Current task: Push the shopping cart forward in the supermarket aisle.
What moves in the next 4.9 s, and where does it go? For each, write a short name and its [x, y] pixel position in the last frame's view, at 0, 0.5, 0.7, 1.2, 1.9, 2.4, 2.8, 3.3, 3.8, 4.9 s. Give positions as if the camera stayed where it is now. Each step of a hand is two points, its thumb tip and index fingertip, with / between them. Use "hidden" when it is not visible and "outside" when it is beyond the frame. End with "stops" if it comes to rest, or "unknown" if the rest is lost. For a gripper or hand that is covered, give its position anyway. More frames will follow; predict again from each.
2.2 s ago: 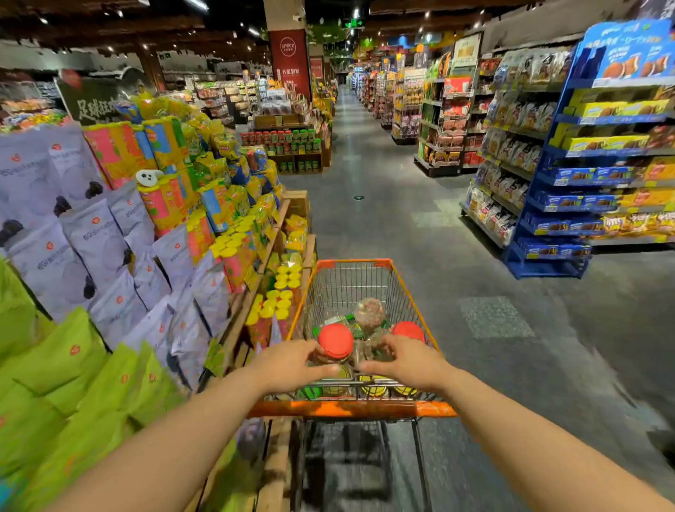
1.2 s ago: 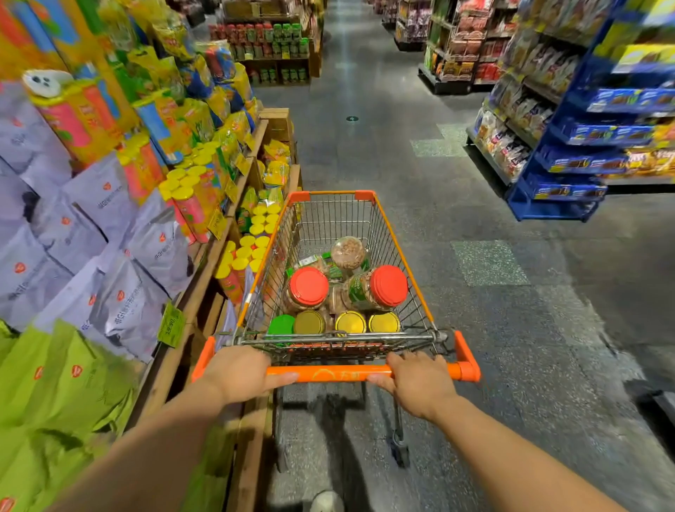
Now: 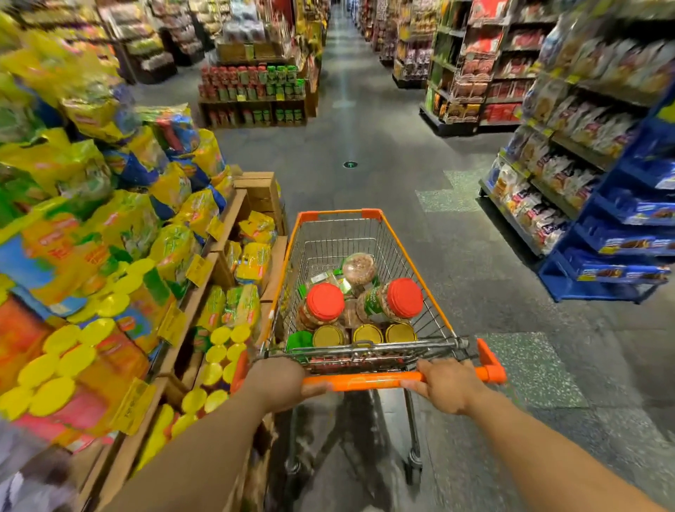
orange-trimmed wire shopping cart: [350, 304] [356, 216] [357, 189] [360, 147] [351, 117] [343, 100] [340, 91] [337, 82] [337, 75] [333, 69]
left hand: [334, 392]/[292, 387] [348, 245]/[319, 254] [347, 208]/[322, 218] [354, 151]/[335, 164] [347, 112]/[333, 122] [337, 94]/[325, 101] [333, 82]/[323, 87] [329, 72]/[320, 74] [327, 64]/[320, 66] [325, 54]/[318, 57]
right hand: [401, 380]/[420, 374] [390, 245]/[405, 250] [385, 207]/[398, 214] [381, 154]/[391, 161] [367, 109]/[374, 118] [353, 90]/[360, 99] [349, 83]/[355, 88] [343, 72]/[348, 77] [340, 65]/[345, 69] [336, 55]/[340, 58]

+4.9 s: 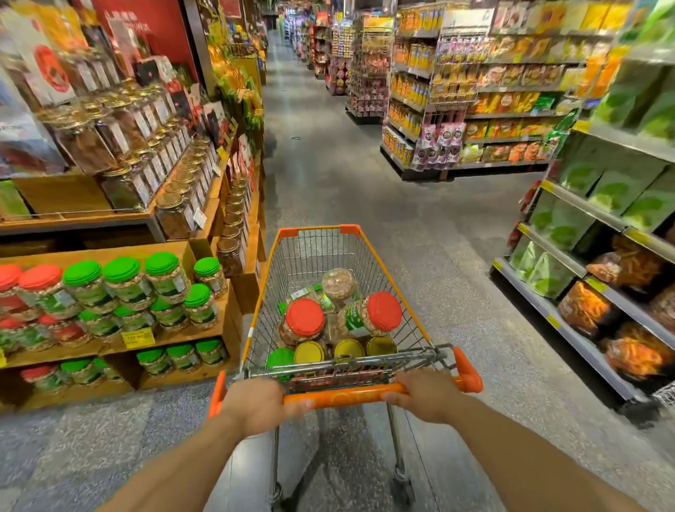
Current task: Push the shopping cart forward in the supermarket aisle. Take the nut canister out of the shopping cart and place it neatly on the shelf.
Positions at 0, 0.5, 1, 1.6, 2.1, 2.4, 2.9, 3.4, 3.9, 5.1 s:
orange-trimmed wire shopping cart: [331, 317] [318, 297] [310, 292] stops
red-lidded pistachio jar with green label: [372, 316] [372, 316] [372, 316] [344, 270] [348, 277] [344, 269] [289, 203] [46, 194] outside outside
left hand: [312, 404]/[267, 409] [295, 352]/[254, 360] [303, 303]/[291, 294] [316, 277]/[326, 256] [326, 286]/[347, 266] [323, 281]/[339, 260] [279, 230]/[275, 204] [47, 224]/[15, 200] outside outside
right hand: [379, 392]/[399, 389] [353, 346]/[374, 348] [357, 284]/[367, 290] [334, 284]/[359, 295] [334, 291]/[366, 293] [333, 280]/[364, 278] [288, 219]/[304, 201] [46, 203]/[74, 172] outside outside

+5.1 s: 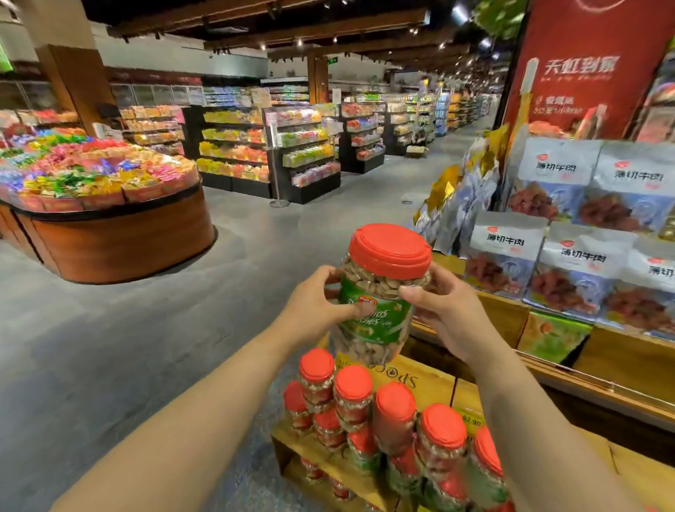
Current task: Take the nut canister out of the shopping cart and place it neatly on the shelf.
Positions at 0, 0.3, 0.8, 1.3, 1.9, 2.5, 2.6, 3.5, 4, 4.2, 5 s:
red-lidded pistachio jar with green label: [382, 293] [366, 265] [368, 277] [362, 318] [357, 332] stops
left hand: [373, 308]/[350, 279] [358, 276]/[346, 252] [359, 264]/[353, 276] [348, 318]/[352, 312] [342, 333]/[346, 329] [355, 285]/[360, 283] [367, 274]/[374, 275] unknown
right hand: [396, 295]/[403, 262] [372, 264]/[386, 243] [375, 284]/[386, 270] [365, 333]/[378, 318] [360, 349]/[375, 332] [370, 327]/[393, 318] [377, 320]/[399, 312] unknown

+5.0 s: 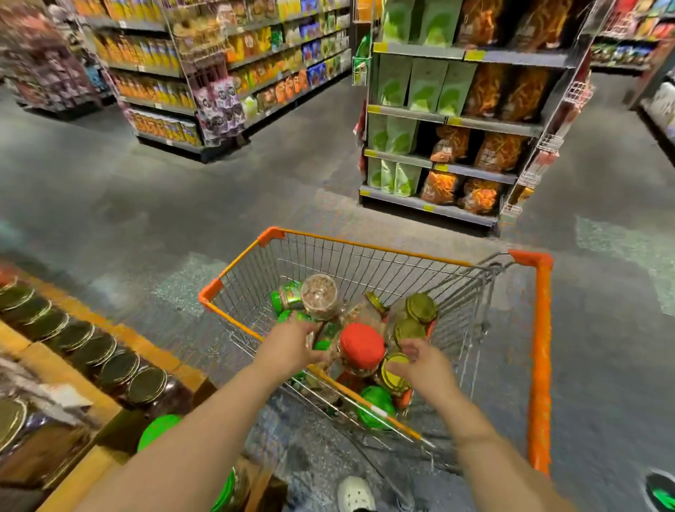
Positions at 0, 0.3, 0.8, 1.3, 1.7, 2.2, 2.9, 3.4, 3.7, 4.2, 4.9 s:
red-lidded nut jar with red label: [356, 350] [357, 351] [359, 356] [354, 316] [278, 300] hidden hidden hidden hidden hidden hidden
left hand: [330, 358]/[317, 328] [338, 353]/[331, 320] [343, 372]/[340, 324] [343, 340]/[325, 291] [267, 363]/[224, 294] unknown
right hand: [383, 369]/[396, 346] [373, 367]/[386, 333] [360, 372]/[374, 326] [363, 336]/[365, 287] [296, 340]/[278, 262] unknown

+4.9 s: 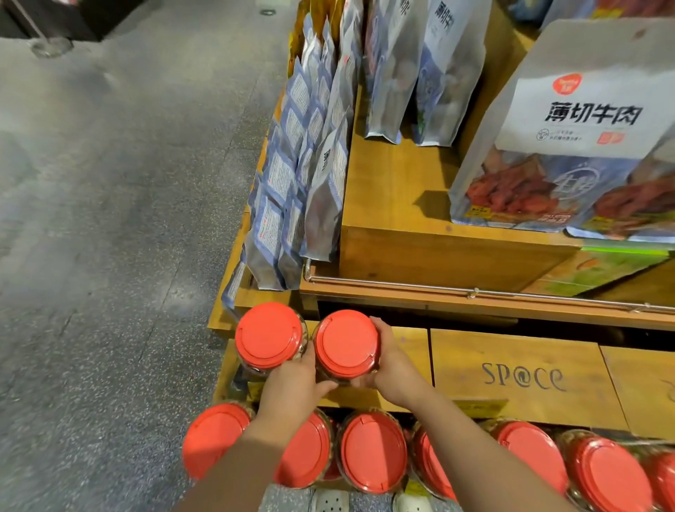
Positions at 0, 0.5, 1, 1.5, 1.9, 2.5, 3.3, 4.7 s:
red-lidded nut jar with red label: [347, 347] [359, 356] stops
left hand: [338, 377]/[313, 334] [466, 356]/[428, 336] unknown
right hand: [354, 384]/[374, 316] [486, 382]/[529, 326] outside unknown

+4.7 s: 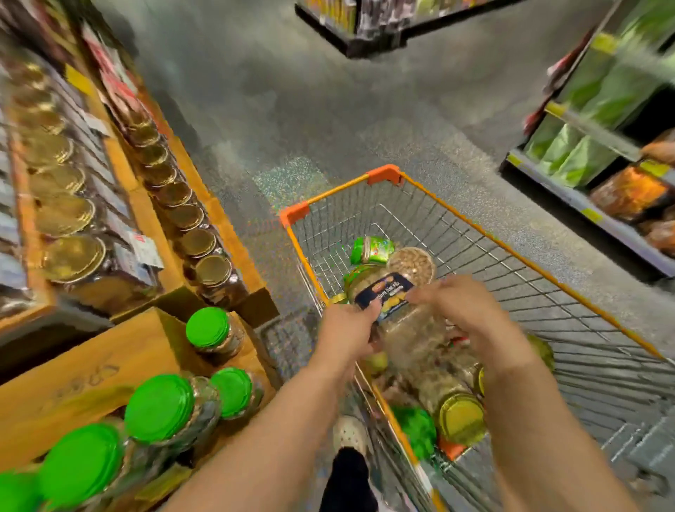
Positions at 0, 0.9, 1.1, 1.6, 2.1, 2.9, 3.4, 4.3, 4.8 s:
gold-lidded nut jar with blue label: [395, 311] hidden hidden hidden outside outside outside outside hidden

